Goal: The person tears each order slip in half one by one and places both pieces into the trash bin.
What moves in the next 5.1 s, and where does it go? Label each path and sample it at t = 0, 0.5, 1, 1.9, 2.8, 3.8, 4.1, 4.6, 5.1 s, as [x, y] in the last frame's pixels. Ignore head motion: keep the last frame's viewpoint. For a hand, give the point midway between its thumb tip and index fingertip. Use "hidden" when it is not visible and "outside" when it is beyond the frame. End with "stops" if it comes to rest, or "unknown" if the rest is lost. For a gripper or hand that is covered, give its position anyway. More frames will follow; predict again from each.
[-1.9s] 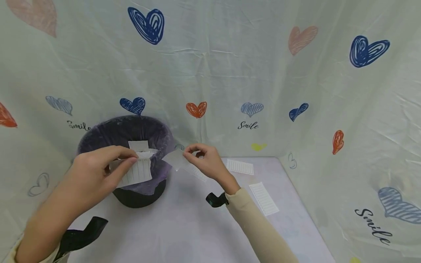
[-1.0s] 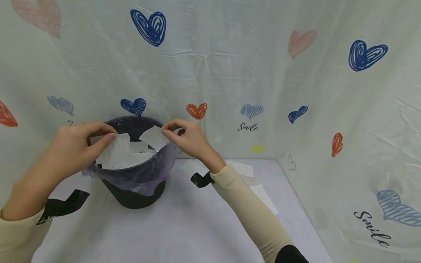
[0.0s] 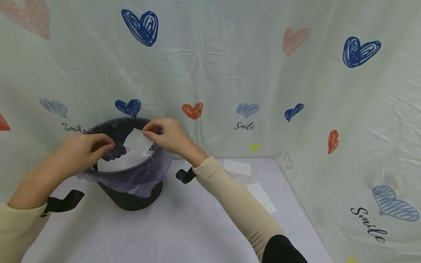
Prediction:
white printed order slip: hidden hidden hidden [190, 169] [190, 169] [191, 177] [194, 181] [197, 184] [195, 185]
left hand: [108, 148] [107, 149] [114, 147] [160, 172] [175, 207] [176, 211] stops
right hand: [139, 134] [138, 136] [148, 130] [185, 153] [195, 171] [196, 186] [199, 195] [203, 187] [201, 190]

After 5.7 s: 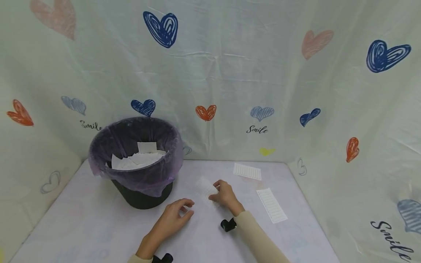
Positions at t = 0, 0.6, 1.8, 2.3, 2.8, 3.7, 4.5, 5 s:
white printed order slip: [207, 190] [205, 204] [202, 208] [203, 210] [203, 213] [200, 216] [196, 213] [197, 213]
left hand: [191, 211] [190, 208] [197, 201] [198, 203] [198, 204] [196, 206] [193, 204] [192, 205]
right hand: [209, 195] [205, 196] [199, 201] [200, 202] [200, 205] [199, 209] [202, 206] [203, 206]

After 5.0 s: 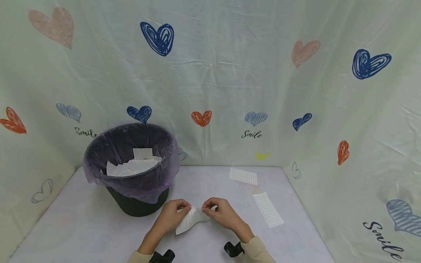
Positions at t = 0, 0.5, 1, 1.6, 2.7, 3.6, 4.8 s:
white printed order slip: [193, 218] [194, 218] [192, 217] [183, 217] [179, 220] [184, 212] [143, 183]
torn half of white order slip: hidden hidden hidden [205, 212] [209, 211] [204, 190] [177, 161]
left hand: [188, 210] [187, 209] [185, 208] [180, 208] [177, 209] [184, 207] [139, 175]
right hand: [199, 212] [201, 212] [204, 211] [206, 211] [210, 205] [204, 186] [178, 156]

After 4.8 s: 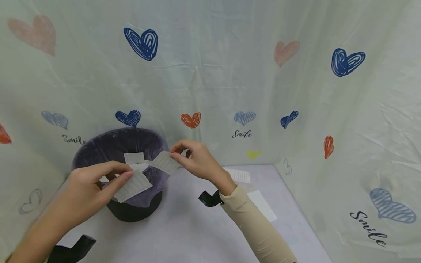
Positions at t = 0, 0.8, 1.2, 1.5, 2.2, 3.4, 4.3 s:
white printed order slip: [132, 186] [107, 176] [100, 172] [100, 166] [100, 161] [103, 161] hidden
torn half of white order slip: [166, 162] [155, 155] [154, 151] [153, 148] [147, 146] [140, 150] hidden
left hand: [127, 178] [99, 165] [91, 159] [92, 154] [93, 150] [98, 150] [107, 154]
right hand: [167, 157] [155, 148] [152, 143] [151, 139] [145, 138] [142, 141] [145, 142]

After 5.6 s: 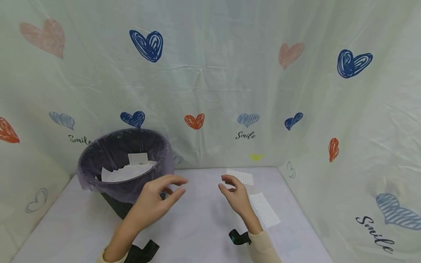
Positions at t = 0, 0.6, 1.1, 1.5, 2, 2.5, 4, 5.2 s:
white printed order slip: [265, 210] [265, 210] [265, 210] [262, 206] [258, 207] [253, 209] [227, 208] [206, 213]
left hand: [182, 188] [198, 205] [203, 215] [202, 218] [203, 220] [204, 221] [208, 217] [200, 202]
right hand: [218, 182] [254, 200] [270, 210] [268, 212] [264, 214] [259, 216] [233, 204] [206, 205]

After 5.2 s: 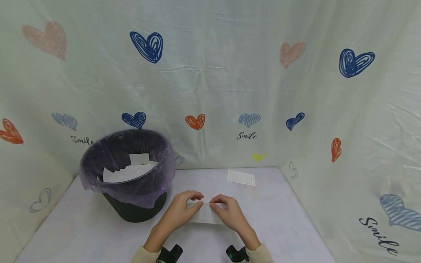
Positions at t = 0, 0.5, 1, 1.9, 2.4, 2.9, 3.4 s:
white printed order slip: [205, 213] [206, 215] [204, 216] [204, 218] [203, 220] [202, 222] [199, 221]
left hand: [201, 202] [203, 208] [201, 210] stops
right hand: [207, 206] [204, 208] [202, 209] [201, 211] stops

